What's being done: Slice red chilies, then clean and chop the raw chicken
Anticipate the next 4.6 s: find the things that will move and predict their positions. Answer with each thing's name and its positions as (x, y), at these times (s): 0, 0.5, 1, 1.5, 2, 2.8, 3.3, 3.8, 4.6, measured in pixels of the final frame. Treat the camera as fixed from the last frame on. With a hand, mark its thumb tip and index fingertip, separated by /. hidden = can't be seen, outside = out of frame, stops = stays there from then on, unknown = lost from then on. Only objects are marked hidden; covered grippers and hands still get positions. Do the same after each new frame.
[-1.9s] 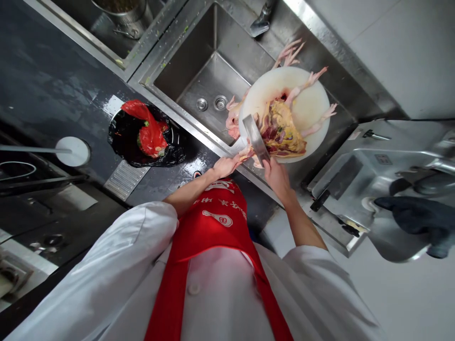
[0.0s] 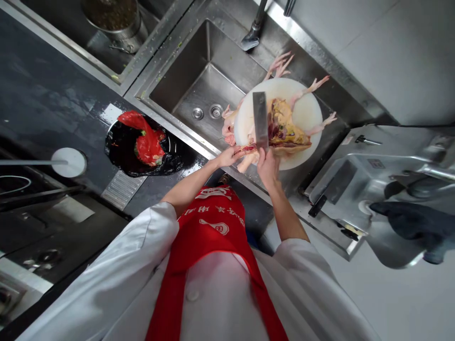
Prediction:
steel cleaver: (261, 122) (250, 137) (250, 139) (253, 148) (252, 115) (244, 129) (245, 138) (279, 150) (336, 171)
split-open raw chicken: (284, 126) (277, 131) (279, 129) (279, 131) (277, 128) (274, 134) (276, 137) (276, 137) (291, 119)
bloody chicken neck piece: (242, 151) (239, 159) (239, 155) (236, 151) (233, 153) (230, 154) (196, 142) hidden hidden
left hand: (246, 153)/(245, 155) (241, 158)/(241, 159) (238, 160)/(235, 158) (239, 152)/(236, 159) (239, 152)/(236, 159) (232, 153)/(226, 162) (192, 145)/(195, 155) (178, 141)/(180, 137) (260, 124)/(260, 125)
right hand: (260, 150)/(260, 152) (258, 153)/(259, 155) (258, 162)/(258, 164) (259, 166)/(261, 169) (257, 143)/(261, 144) (249, 156)/(250, 160) (246, 157)/(246, 160) unknown

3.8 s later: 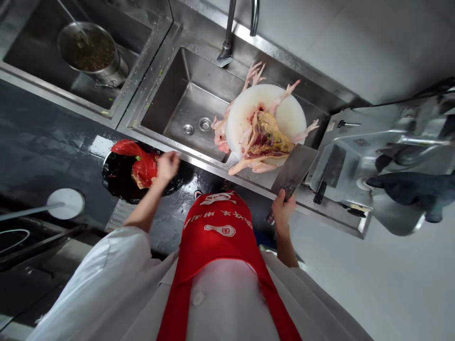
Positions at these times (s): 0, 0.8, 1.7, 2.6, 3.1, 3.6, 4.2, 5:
steel cleaver: (273, 150) (327, 158) (301, 126) (304, 121) stops
split-open raw chicken: (268, 138) (278, 120) (276, 124) (282, 123) (277, 122) (281, 123) (277, 128) (277, 127)
yellow fatty chicken innards: hidden hidden hidden (281, 137) (272, 136) (275, 138) (271, 126) (261, 128)
left hand: (178, 160)/(179, 156) (251, 130)/(251, 130) (276, 139)/(281, 133) (278, 142)/(282, 136) unknown

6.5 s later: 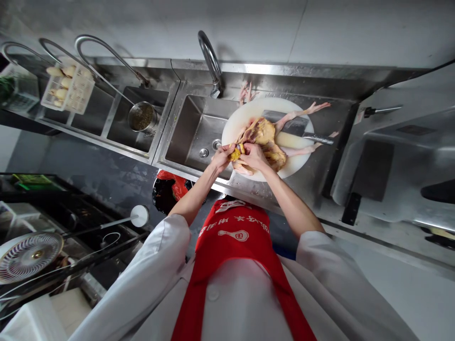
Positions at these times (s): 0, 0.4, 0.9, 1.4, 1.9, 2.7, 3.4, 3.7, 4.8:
yellow fatty chicken innards: (235, 153) (243, 150) (240, 149) (240, 148) (238, 150) (237, 150) (233, 146) (243, 147) (228, 153)
left hand: (239, 142)/(239, 149) (245, 144)/(241, 143) (242, 157)/(241, 152) (244, 155)/(240, 145) (244, 157)/(238, 148) (240, 160)/(239, 148) (237, 151)/(235, 144) (246, 153)/(247, 147) (232, 162)/(232, 155)
right hand: (241, 155)/(245, 155) (242, 148)/(248, 153) (239, 154)/(243, 155) (241, 153)/(242, 148) (242, 153)/(243, 154) (242, 150)/(243, 156) (261, 151)/(255, 143) (242, 156)/(241, 151) (241, 161)/(240, 155)

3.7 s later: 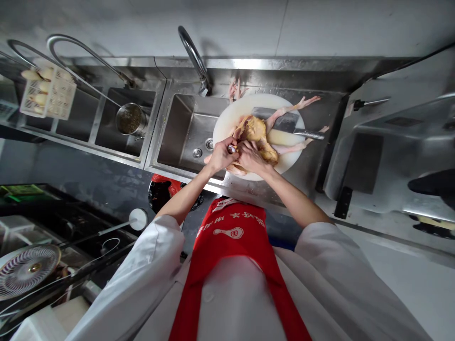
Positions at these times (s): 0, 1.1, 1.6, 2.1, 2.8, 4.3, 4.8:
split-open raw chicken: (255, 140) (252, 141) (254, 144) (255, 141) (262, 147) stops
yellow fatty chicken innards: (232, 149) (217, 157) (217, 162) (143, 172) (131, 150) (125, 184) (127, 186)
left hand: (235, 155)/(236, 149) (222, 166)/(221, 158) (217, 170)/(216, 169) (156, 173)/(152, 170) (131, 153)/(132, 146) (129, 185)/(128, 187) (131, 189)/(132, 189)
right hand: (233, 158)/(232, 152) (232, 163)/(231, 157) (224, 159)/(225, 162) (224, 157)/(223, 160) unknown

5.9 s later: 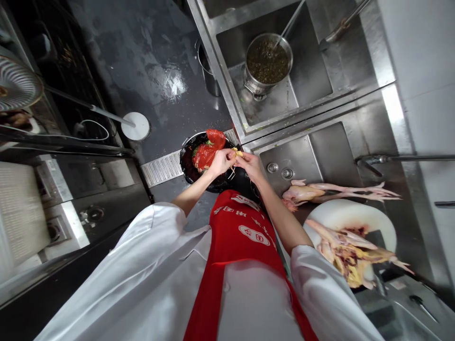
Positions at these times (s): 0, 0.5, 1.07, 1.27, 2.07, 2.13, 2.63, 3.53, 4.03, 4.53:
left hand: (235, 160)/(233, 160) (236, 158)/(233, 158) (239, 157)/(236, 153) (238, 159)/(237, 155) (235, 154)/(233, 156) (235, 154)/(233, 157) (242, 157)/(237, 156) (231, 147)/(225, 151) (241, 157)/(235, 155) (228, 148)/(223, 147)

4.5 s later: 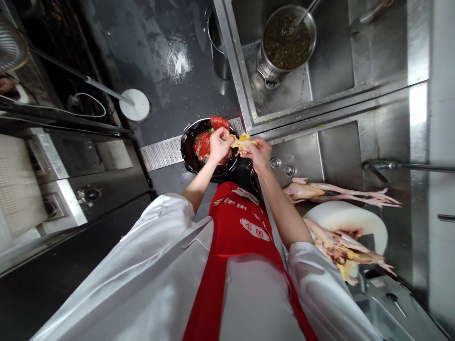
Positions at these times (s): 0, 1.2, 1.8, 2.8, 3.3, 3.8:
left hand: (234, 139)/(229, 138) (236, 148)/(235, 148) (241, 145)/(238, 146) (241, 151)/(239, 154) (244, 147)/(244, 145) (250, 143)/(243, 144)
right hand: (245, 140)/(249, 145) (237, 144)/(239, 145) (243, 148)/(241, 151) (247, 150)/(243, 152) (250, 149)/(245, 147) (250, 149)/(245, 147)

